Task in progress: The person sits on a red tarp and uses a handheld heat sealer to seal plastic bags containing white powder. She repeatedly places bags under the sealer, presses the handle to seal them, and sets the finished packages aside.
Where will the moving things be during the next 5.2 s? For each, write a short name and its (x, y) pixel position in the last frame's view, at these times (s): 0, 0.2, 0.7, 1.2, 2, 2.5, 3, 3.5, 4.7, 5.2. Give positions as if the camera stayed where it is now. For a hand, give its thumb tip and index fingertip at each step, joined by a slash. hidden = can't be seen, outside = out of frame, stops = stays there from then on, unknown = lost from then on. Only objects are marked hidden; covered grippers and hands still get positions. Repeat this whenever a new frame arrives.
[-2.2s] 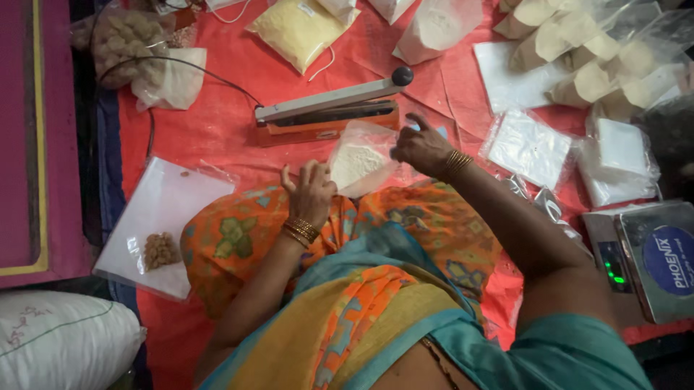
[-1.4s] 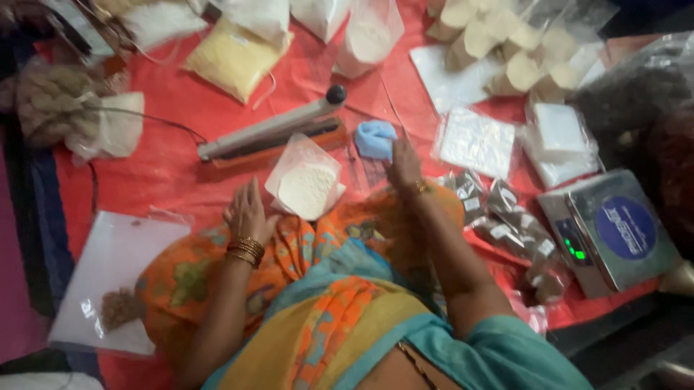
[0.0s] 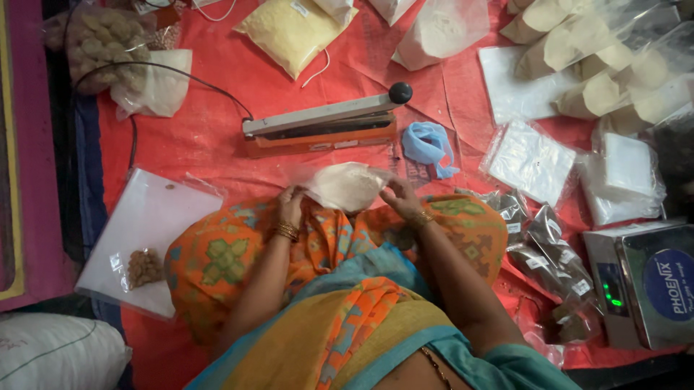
orange and grey heat sealer: (323, 122) (323, 122) (323, 122) (323, 122) (323, 122) (323, 122) (324, 126) (333, 134) (329, 128) (327, 125)
left hand: (304, 187)/(309, 186) (303, 188)/(308, 186) (301, 180)/(307, 185) (302, 170)/(305, 172) (301, 158)/(304, 169) (301, 158)/(302, 166) (301, 156)/(301, 163) (296, 161)/(299, 176) (293, 155)/(297, 166) (291, 153)/(297, 160)
right hand: (382, 192)/(375, 173) (376, 178)/(373, 176) (387, 162)/(385, 165) (387, 161)/(388, 165) (383, 154)/(385, 158) (386, 144)/(388, 146) (390, 91)/(394, 69) (396, 105)/(400, 81) (391, 101)/(393, 82) (408, 113)/(412, 105)

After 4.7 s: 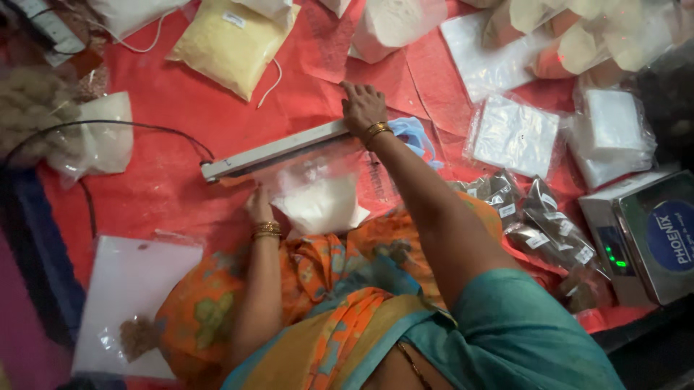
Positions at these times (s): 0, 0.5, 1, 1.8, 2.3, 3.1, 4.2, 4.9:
clear bag of white powder: (318, 197) (313, 193) (317, 196) (322, 189) (321, 193) (317, 188) (321, 211) (319, 222)
orange and grey heat sealer: (284, 151) (281, 148) (281, 148) (268, 147) (280, 149) (293, 153) stops
left hand: (260, 179)/(268, 188) (257, 178)/(266, 183) (264, 181)/(273, 188) (265, 171)/(269, 190) (266, 173)/(273, 178) (267, 168)/(269, 167) (220, 218)/(222, 212) (234, 223)/(236, 217)
right hand: (344, 102)/(342, 82) (365, 110)/(368, 100) (329, 148)/(317, 139) (320, 117)/(313, 105) (342, 100)/(342, 100) (350, 143)/(358, 124) (365, 196)/(360, 180) (352, 199)/(343, 201)

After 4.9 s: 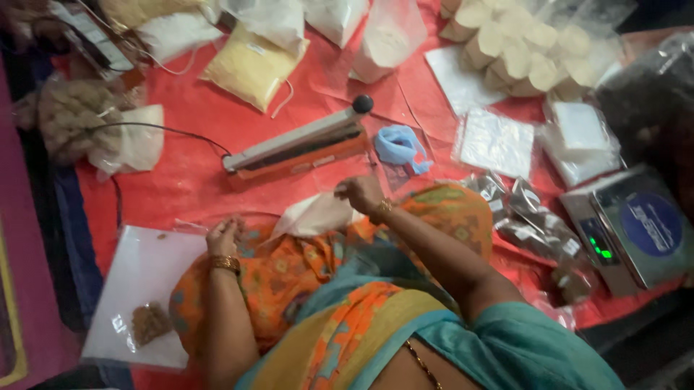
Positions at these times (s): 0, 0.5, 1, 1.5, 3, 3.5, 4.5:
clear bag of white powder: (316, 214) (315, 99) hidden hidden hidden hidden hidden
clear bag of white powder: (386, 42) (386, 42) (386, 42) (385, 39) (315, 171) (320, 153) (320, 153)
light blue cloth: (399, 146) (399, 146) (399, 146) (399, 146) (399, 146) (399, 146) (381, 157)
thin clear plastic strip: (247, 217) (260, 218) (260, 221) (259, 225) hidden hidden hidden
left hand: (236, 216)/(238, 211) (241, 215)/(245, 211) (239, 221)/(243, 216) (239, 227)/(242, 223) (235, 218)/(235, 218) (242, 220)/(244, 216) (317, 167)/(319, 154)
right hand: (348, 193)/(339, 195) (336, 34)/(328, 38) outside (386, 23)/(402, 8) (368, 153)/(360, 154) (402, 145)/(401, 125) (383, 140)/(380, 147)

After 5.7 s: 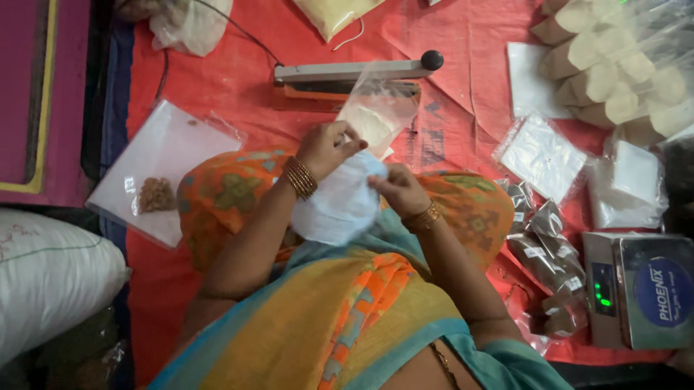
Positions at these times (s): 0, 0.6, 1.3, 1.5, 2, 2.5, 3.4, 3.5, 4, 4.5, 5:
clear bag of white powder: (376, 117) (376, 117) (359, 127) (361, 126) (359, 124) (364, 122) (378, 123) (385, 122) (389, 112) (401, 125) (428, 119)
light blue cloth: (338, 203) (427, 119) (380, 91) (380, 102) (383, 111) (415, 131) (391, 137) (392, 138) (423, 123) (432, 112) (433, 134)
left hand: (365, 151)/(355, 144) (392, 170)/(386, 160) (345, 157)/(345, 154) (345, 139)/(345, 135) (354, 89)/(352, 92) (348, 86)/(344, 89) (360, 108)/(361, 106) (370, 120)/(370, 117) (377, 152)/(372, 153) (379, 145)/(376, 146) (402, 87)/(400, 88)
right hand: (370, 178)/(366, 178) (441, 108)/(429, 91) (363, 97)/(374, 90) (379, 83)/(389, 83) (364, 107)/(378, 99) (351, 113)/(359, 116) (393, 144)/(389, 148) (391, 145)/(388, 147) (403, 149)/(396, 152) (435, 123)/(430, 128) (423, 149)/(416, 150)

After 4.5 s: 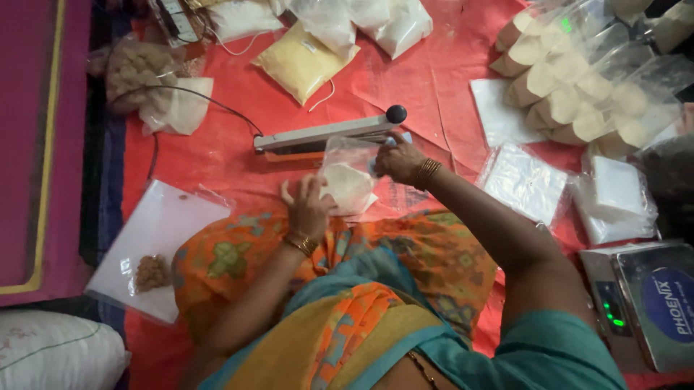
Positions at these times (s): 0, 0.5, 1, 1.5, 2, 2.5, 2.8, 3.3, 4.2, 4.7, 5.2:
clear bag of white powder: (348, 180) (368, 173) (356, 181) (354, 181) (353, 184) (352, 179) (345, 179) (350, 170) (346, 170) (343, 163) (325, 167)
light blue cloth: (380, 160) (378, 184) (383, 203) (365, 200) (381, 182) (359, 185) (337, 201) (338, 200) (383, 160) (368, 173) (344, 173)
left hand: (332, 201)/(330, 202) (343, 144)/(341, 146) (332, 207)/(331, 209) (329, 204)/(328, 206) (334, 179)/(330, 179) (338, 148)/(335, 151) (320, 177)/(320, 179) (327, 202)/(324, 204) (331, 149)/(328, 147) (319, 150)/(314, 149) (299, 174)/(295, 171)
right hand: (386, 169)/(382, 174) (374, 198)/(368, 200) (345, 217)/(346, 219) (377, 207)/(371, 208) (390, 180)/(386, 183) (370, 195)/(360, 195) (342, 212)/(339, 210) (347, 208)/(346, 209) (391, 157)/(388, 160) (373, 176)/(368, 179) (335, 197)/(352, 181)

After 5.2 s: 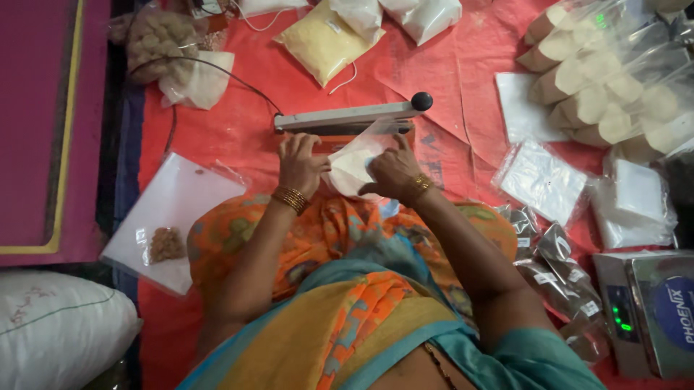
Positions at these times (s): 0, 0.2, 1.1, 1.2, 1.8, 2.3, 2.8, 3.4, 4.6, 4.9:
clear bag of white powder: (356, 163) (350, 161) (363, 166) (364, 161) (351, 167) (353, 174) (373, 165) (378, 171) (387, 206) (399, 204)
light blue cloth: (374, 169) (376, 170) (386, 172) (380, 172) (348, 200) (386, 170) (394, 164) (407, 221) (420, 230) (524, 218)
left hand: (329, 167)/(325, 164) (327, 166)/(325, 164) (349, 182)/(343, 167) (364, 192)/(357, 176) (338, 200)/(335, 202) (343, 196)/(336, 195) (360, 138)/(354, 137) (340, 193)/(337, 193) (337, 196)/(337, 188) (281, 214)/(273, 207)
right hand: (363, 193)/(382, 178) (339, 183)/(356, 172) (393, 178)/(389, 180) (388, 179)/(385, 183) (356, 204)/(354, 207) (392, 177)/(387, 177) (404, 173)/(397, 175) (347, 207)/(351, 203) (423, 243)/(421, 242) (542, 216)/(536, 209)

